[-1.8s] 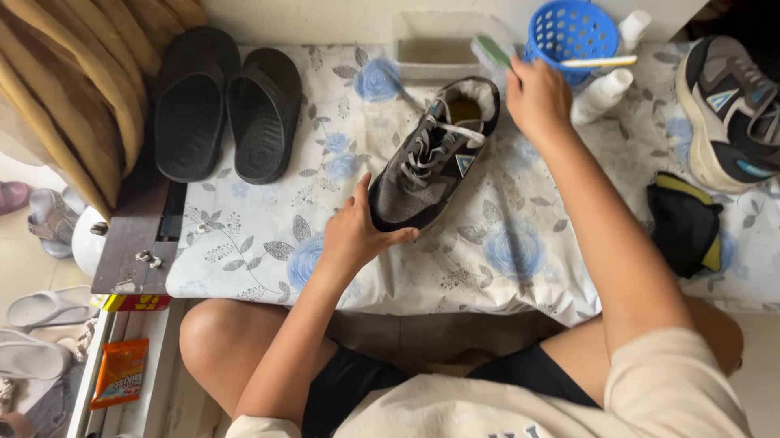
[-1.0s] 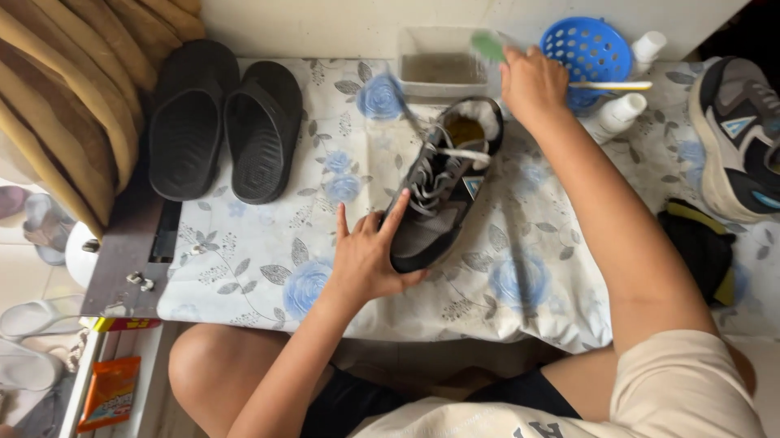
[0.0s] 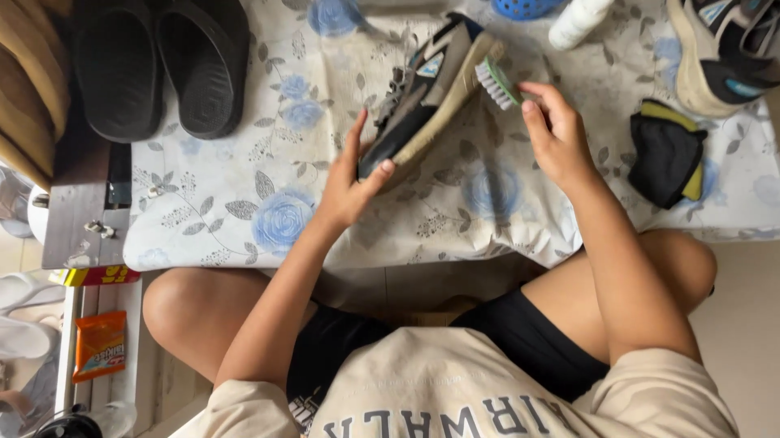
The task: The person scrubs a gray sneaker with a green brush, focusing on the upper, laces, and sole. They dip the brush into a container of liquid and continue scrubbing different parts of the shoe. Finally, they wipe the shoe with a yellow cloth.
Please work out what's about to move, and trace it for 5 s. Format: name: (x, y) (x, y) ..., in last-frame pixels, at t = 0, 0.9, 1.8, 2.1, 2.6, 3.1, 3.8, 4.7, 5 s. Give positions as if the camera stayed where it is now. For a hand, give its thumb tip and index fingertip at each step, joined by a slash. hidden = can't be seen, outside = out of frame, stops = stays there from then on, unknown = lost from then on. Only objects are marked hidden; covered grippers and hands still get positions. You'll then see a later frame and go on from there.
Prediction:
green scrub brush: (503, 85) (490, 95) (447, 174) (461, 157) (455, 176) (451, 168) (448, 169) (484, 120) (463, 152)
gray and black sneaker: (429, 95) (447, 100) (463, 100) (468, 106) (472, 111) (448, 102) (449, 102) (465, 131) (475, 113)
left hand: (395, 165)/(367, 109) (421, 201)/(411, 133) (413, 206)/(387, 125) (405, 209)/(400, 133) (397, 210)/(401, 136) (426, 201)/(370, 128) (426, 202)/(375, 131) (424, 213)/(392, 146) (418, 215)/(410, 155)
right hand: (529, 101)/(520, 85) (506, 124)/(504, 94) (463, 193)/(457, 163) (479, 182)/(478, 151) (472, 195)/(465, 170) (472, 196)/(471, 168) (462, 198)/(466, 168) (498, 143)/(500, 118) (484, 163)/(478, 142)

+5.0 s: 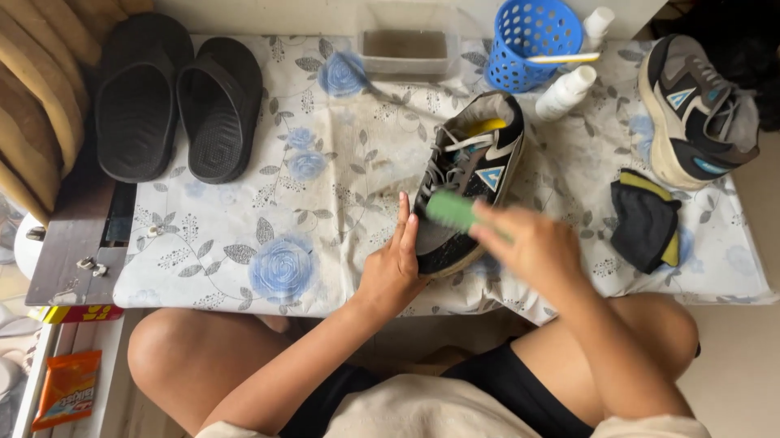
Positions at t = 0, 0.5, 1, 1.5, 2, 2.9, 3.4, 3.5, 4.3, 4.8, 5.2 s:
green scrub brush: (459, 213) (502, 153) (476, 162) (450, 163) (457, 174) (494, 142) (529, 144) (532, 143) (530, 142) (512, 143) (490, 174)
gray and black sneaker: (470, 178) (471, 187) (441, 183) (438, 181) (443, 180) (452, 198) (452, 195) (454, 195) (456, 192) (462, 177) (454, 179)
left hand: (414, 267)/(410, 213) (407, 259)/(427, 219) (419, 293)/(385, 189) (422, 245)/(371, 181) (424, 248)/(379, 189) (460, 176)/(464, 153) (486, 143)/(474, 141) (497, 156)/(473, 138) (528, 79)/(522, 89) (471, 209)/(435, 132) (463, 200)/(438, 136)
right hand: (479, 225)/(474, 205) (508, 178)/(515, 152) (483, 182)/(495, 178) (452, 175)/(487, 180) (453, 192)/(485, 199) (485, 169)/(493, 152) (489, 180)/(499, 166) (492, 180)/(502, 167) (495, 173)/(504, 160) (512, 168)/(527, 134) (499, 197)/(505, 172)

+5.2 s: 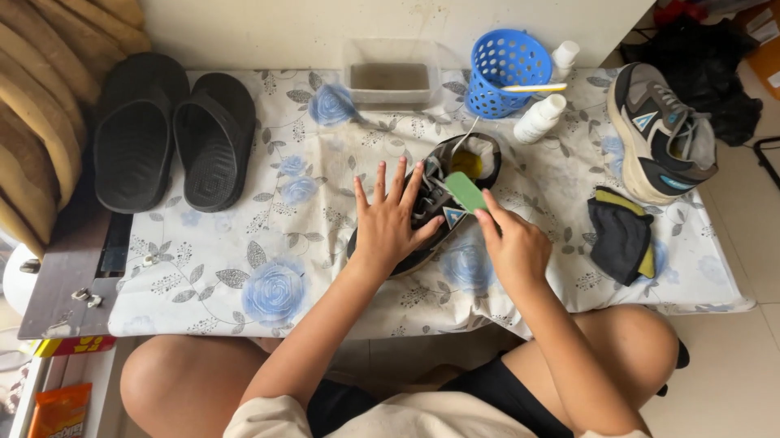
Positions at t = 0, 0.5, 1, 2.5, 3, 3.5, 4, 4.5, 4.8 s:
green scrub brush: (469, 196) (439, 188) (445, 180) (432, 211) (439, 218) (418, 195) (447, 171) (487, 149) (404, 220)
gray and black sneaker: (435, 202) (424, 200) (426, 200) (439, 188) (443, 184) (438, 182) (437, 195) (435, 191) (437, 188)
left hand: (444, 221)/(419, 162) (440, 224)/(400, 163) (446, 232)/(400, 166) (433, 243)/(396, 172) (426, 248)/(403, 180) (422, 261)/(391, 193) stops
right hand: (479, 218)/(484, 194) (441, 204)/(448, 180) (445, 189)/(456, 164) (437, 232)/(443, 204) (452, 243)/(454, 214) (429, 217)/(429, 190) (451, 192)/(460, 166) (490, 170)/(499, 147) (415, 240)/(413, 214)

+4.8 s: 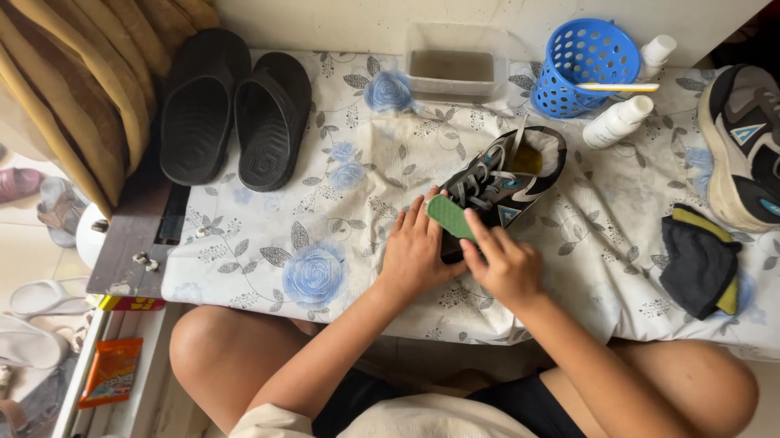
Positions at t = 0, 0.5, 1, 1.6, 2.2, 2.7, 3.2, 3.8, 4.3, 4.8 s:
green scrub brush: (453, 220) (468, 202) (503, 178) (499, 166) (500, 198) (495, 219) (483, 236) (466, 226) (491, 183) (491, 191)
right hand: (463, 243)/(465, 216) (484, 224)/(485, 200) (509, 207)/(520, 174) (508, 197)/(507, 167) (507, 232)/(511, 202) (503, 248)/(505, 228) (492, 268)/(492, 243) (470, 256)/(479, 235) (489, 212)/(496, 193) (505, 222)/(506, 196)

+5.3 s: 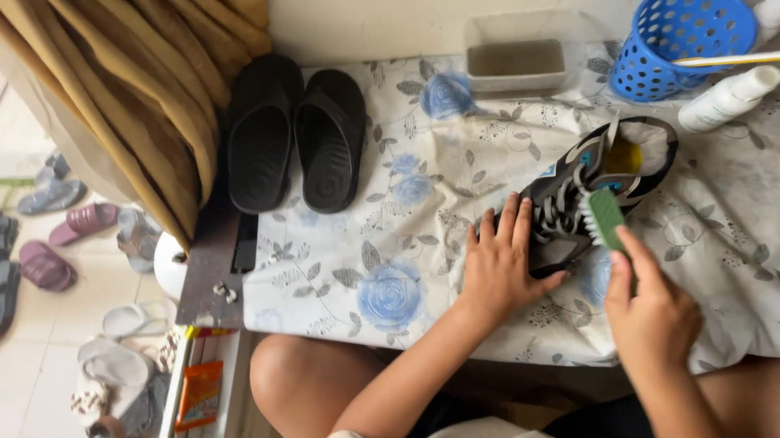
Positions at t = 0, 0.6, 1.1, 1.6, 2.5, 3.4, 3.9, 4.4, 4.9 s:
green scrub brush: (607, 223) (602, 241) (643, 149) (562, 212) hidden (593, 185) (568, 201) (592, 173) (628, 160)
left hand: (567, 276)/(525, 200) (563, 276)/(552, 201) (567, 273)/(546, 198) (565, 271)/(547, 200) (573, 265)/(550, 191) (574, 280)/(556, 196) (551, 275)/(520, 190) (561, 265)/(508, 193) (562, 262)/(516, 200)
right hand: (618, 258)/(621, 236) (612, 270)/(624, 252) (643, 180)/(661, 151) (584, 220)/(592, 195) unknown

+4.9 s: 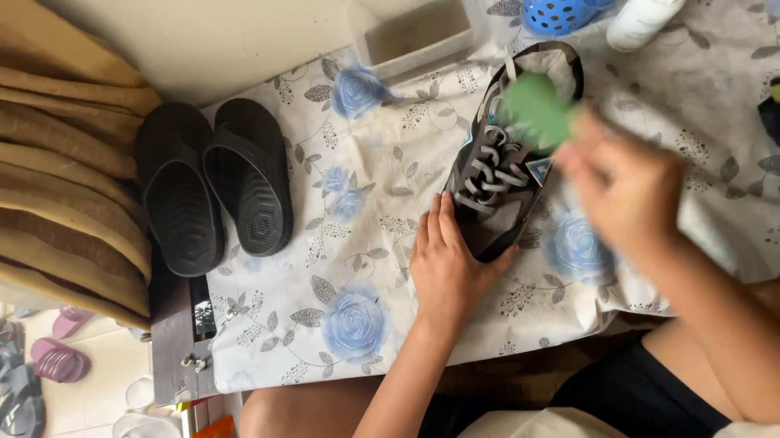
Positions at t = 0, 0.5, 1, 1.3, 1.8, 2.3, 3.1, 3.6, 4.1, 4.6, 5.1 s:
green scrub brush: (545, 112) (497, 170) (593, 79) (514, 160) (596, 62) (521, 5) outside (569, 73) (604, 69) (662, 40) (674, 87)
gray and black sneaker: (507, 156) (507, 154) (506, 161) (510, 161) (511, 156) (510, 161) (505, 161) (494, 185) (507, 195) (494, 187) (490, 184)
left hand: (512, 242)/(442, 192) (511, 246)/(439, 193) (514, 244)/(439, 194) (517, 246)/(440, 194) (505, 247)/(445, 189) (503, 258)/(445, 191) (541, 209)/(484, 197) (512, 230)/(495, 214) (515, 139)/(486, 143) (521, 113)/(511, 107) (535, 203)/(539, 202)
right hand: (567, 138)/(573, 122) (517, 191)/(520, 163) (599, 112)/(599, 118) (543, 177)/(543, 155) (583, 118)/(595, 94) (541, 45)/(547, 7) (452, 5)/(483, 16) (590, 85)/(591, 53) (633, 81)/(595, 100) (698, 57)/(647, 73) (697, 119)/(672, 119)

